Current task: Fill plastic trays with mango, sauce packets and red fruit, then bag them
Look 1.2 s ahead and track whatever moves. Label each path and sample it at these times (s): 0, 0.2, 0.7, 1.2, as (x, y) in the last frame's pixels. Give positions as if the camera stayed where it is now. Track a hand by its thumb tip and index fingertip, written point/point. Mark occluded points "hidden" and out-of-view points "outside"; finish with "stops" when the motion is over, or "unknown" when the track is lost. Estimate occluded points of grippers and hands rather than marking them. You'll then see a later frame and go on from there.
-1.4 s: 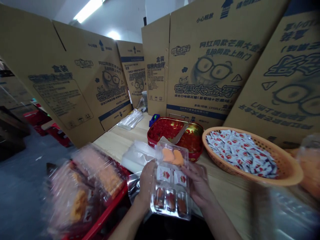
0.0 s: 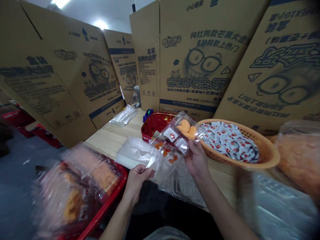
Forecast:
filled clear plastic tray: (176, 140) (176, 143) (163, 161) (145, 188)
clear plastic tray lid: (176, 139) (176, 141) (163, 159) (145, 186)
clear plastic bag: (162, 163) (165, 165) (160, 173) (143, 193)
left hand: (152, 168)/(149, 171) (151, 167)/(149, 171) (153, 170)/(151, 168) (137, 176)/(138, 166)
right hand: (190, 140)/(192, 139) (188, 143)/(189, 140) (173, 152)/(174, 149) unknown

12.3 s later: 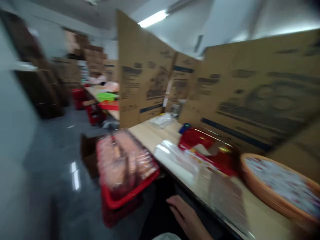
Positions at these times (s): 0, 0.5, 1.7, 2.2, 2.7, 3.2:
right hand: (174, 210)/(168, 205) outside outside outside outside outside

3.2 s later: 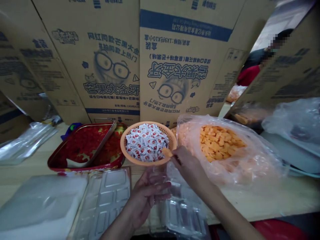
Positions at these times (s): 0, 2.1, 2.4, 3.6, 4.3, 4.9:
clear plastic compartment tray: (155, 199) (135, 206) (127, 214) (93, 215) (88, 205) (81, 211)
orange mango piece: (167, 153) (139, 171) (130, 175) (93, 182) (87, 175) (81, 179)
orange mango piece: hidden hidden (144, 170) (106, 177) (98, 169) (91, 173)
white and red sauce packet: hidden hidden hidden hidden (100, 177) (82, 200)
left hand: (162, 186)/(157, 167) (127, 198)/(128, 173) (115, 206)/(121, 178) (83, 211)/(91, 185) (90, 209)/(89, 178) (77, 217)/(80, 184)
right hand: (174, 156)/(172, 158) (210, 148)/(210, 148) (150, 163)/(141, 165) (142, 149)/(142, 147) (104, 173)/(110, 167) (149, 151)/(150, 150)

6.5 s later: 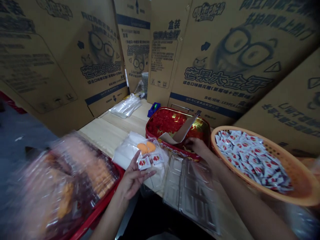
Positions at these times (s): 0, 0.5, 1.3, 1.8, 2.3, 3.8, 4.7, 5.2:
clear plastic compartment tray: (151, 165) (150, 164) (151, 163) (149, 163) (149, 163) (141, 157) (148, 163) (147, 165)
orange mango piece: (142, 148) (141, 147) (141, 147) (140, 146) (139, 146) (131, 143) (138, 147) (138, 149)
orange mango piece: (150, 147) (149, 146) (148, 146) (148, 145) (147, 145) (138, 141) (146, 145) (146, 148)
white and red sauce packet: (143, 163) (143, 160) (143, 159) (142, 159) (142, 159) (133, 155) (140, 159) (139, 162)
white and red sauce packet: (157, 159) (156, 156) (154, 155) hidden hidden (144, 150) (152, 155) (151, 158)
bunch of red fruit pieces: hidden (167, 169) (149, 176) (146, 173) (144, 176) (145, 167) (152, 174) (151, 177)
left hand: (145, 173)/(138, 150) (146, 170)/(140, 149) (145, 166)/(139, 149) (144, 166)/(139, 148) (144, 167)/(138, 149) (134, 161)/(129, 146) (141, 166)/(137, 149) (140, 169)/(136, 152)
right hand: (187, 146)/(185, 145) (166, 165)/(163, 165) (147, 174)/(147, 174) (147, 167)/(147, 166) (146, 167)/(149, 164) (169, 131)/(167, 133) (179, 161)/(177, 160) (196, 166)/(197, 162)

